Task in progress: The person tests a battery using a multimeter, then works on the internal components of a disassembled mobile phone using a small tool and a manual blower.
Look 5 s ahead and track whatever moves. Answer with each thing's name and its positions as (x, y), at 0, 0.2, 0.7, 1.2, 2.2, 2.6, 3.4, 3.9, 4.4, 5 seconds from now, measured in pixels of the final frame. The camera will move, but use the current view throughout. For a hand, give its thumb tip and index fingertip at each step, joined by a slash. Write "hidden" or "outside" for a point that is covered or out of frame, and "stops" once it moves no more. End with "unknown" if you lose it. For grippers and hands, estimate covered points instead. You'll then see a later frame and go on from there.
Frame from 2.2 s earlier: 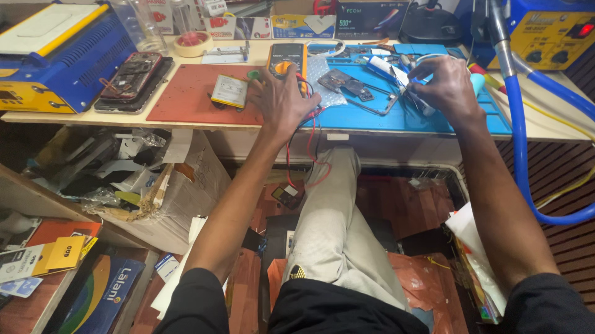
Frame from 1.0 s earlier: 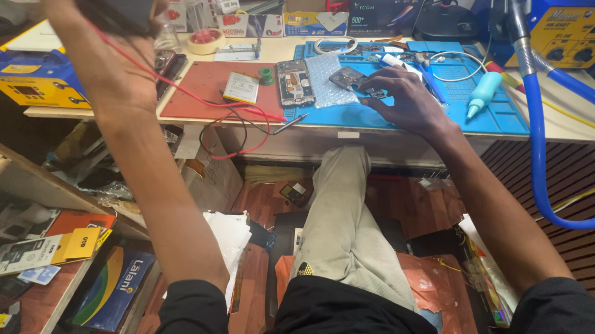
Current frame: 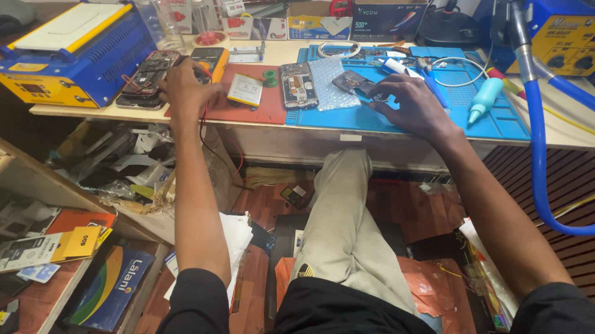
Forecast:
disassembled mobile phone: (297, 85) (297, 85) (301, 83) (307, 85) (345, 96) (338, 98) (344, 126) (352, 125) stops
teal squeeze bottle with nozzle: (484, 98) (484, 98) (484, 98) (484, 98) (484, 98) (484, 98) (484, 98) (457, 66) (399, 79) (391, 81)
left hand: (218, 91)/(202, 74) (220, 77)/(201, 61) (305, 96)/(297, 91) (302, 107)/(306, 98) (353, 113)/(348, 100) (362, 100)/(357, 63) (355, 102)/(367, 99) (358, 107)/(368, 87) (355, 108)/(364, 85) (355, 107)/(370, 89)
right hand: (369, 107)/(369, 96) (377, 99)/(375, 91) (409, 87)/(401, 78) (401, 97)/(392, 85) (375, 95)/(361, 89) (376, 85)/(370, 78) (510, 110)/(481, 88) (451, 79)/(461, 58) (391, 95)/(394, 70) (386, 95)/(388, 73)

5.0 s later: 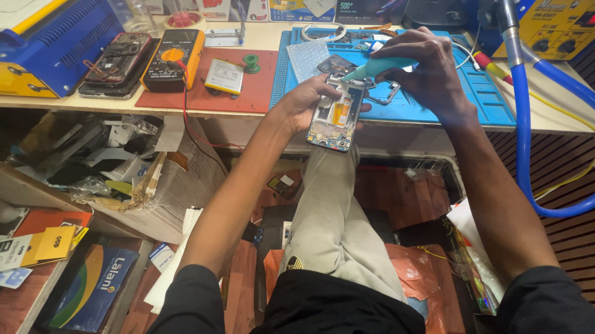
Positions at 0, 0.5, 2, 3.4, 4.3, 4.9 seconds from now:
teal squeeze bottle with nozzle: (381, 66) (396, 52) (459, 56) stops
black tweezers: (411, 85) (411, 85) (411, 85) hidden hidden (404, 40)
left hand: (341, 94)/(356, 75) (340, 93)/(359, 77) (340, 85)/(348, 73) (339, 91)/(343, 63) (335, 92)/(340, 71) (343, 89)/(345, 70)
right hand: (373, 82)/(375, 58) (384, 63)/(392, 38) (458, 24)/outside (384, 65)/(378, 60) (402, 85)/(412, 77) (396, 46)/(390, 42)

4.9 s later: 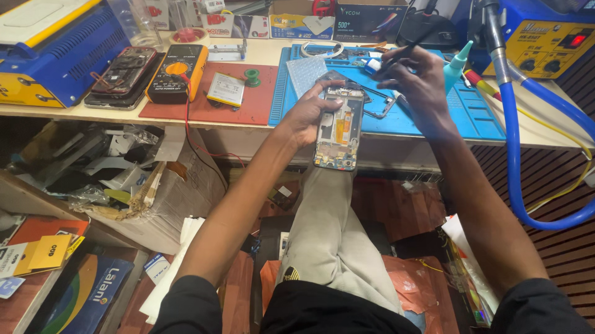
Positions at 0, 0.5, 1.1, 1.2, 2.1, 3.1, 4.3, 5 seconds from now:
black tweezers: (397, 58) (381, 71) (380, 71) (377, 72) (381, 72) (379, 70) (384, 69) (377, 70)
right hand: (390, 63)/(384, 59) (362, 87)/(363, 73) (362, 83)/(362, 72) (361, 83)/(359, 75) (367, 83)/(365, 78) (363, 86)/(360, 76) (367, 82)/(365, 77) (359, 84)/(359, 75)

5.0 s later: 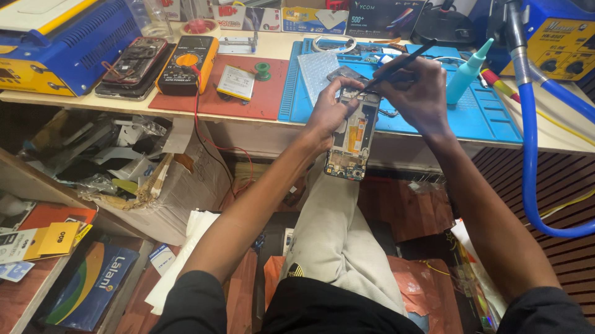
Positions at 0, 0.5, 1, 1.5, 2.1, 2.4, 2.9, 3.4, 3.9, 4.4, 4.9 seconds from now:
black tweezers: (397, 67) (400, 68) (397, 71) (396, 74) (402, 66) (398, 74) (395, 77) (407, 63) (415, 85) hidden hidden
right hand: (377, 80)/(377, 71) (388, 82)/(383, 75) (389, 82)/(383, 77) (391, 80)/(384, 78) (386, 81)/(383, 72) (389, 81)/(384, 77) (388, 78)/(382, 78) (394, 75)/(390, 56) (418, 99)/(424, 81) (377, 96)/(371, 85) (358, 101)/(355, 87)

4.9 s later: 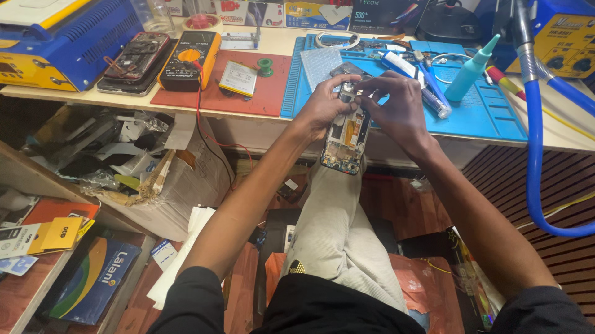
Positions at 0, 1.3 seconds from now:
disassembled mobile phone: (347, 129) (309, 98)
left hand: (356, 105)/(361, 78) (318, 79)/(306, 65)
right hand: (360, 99)/(358, 85) (369, 107)/(361, 103)

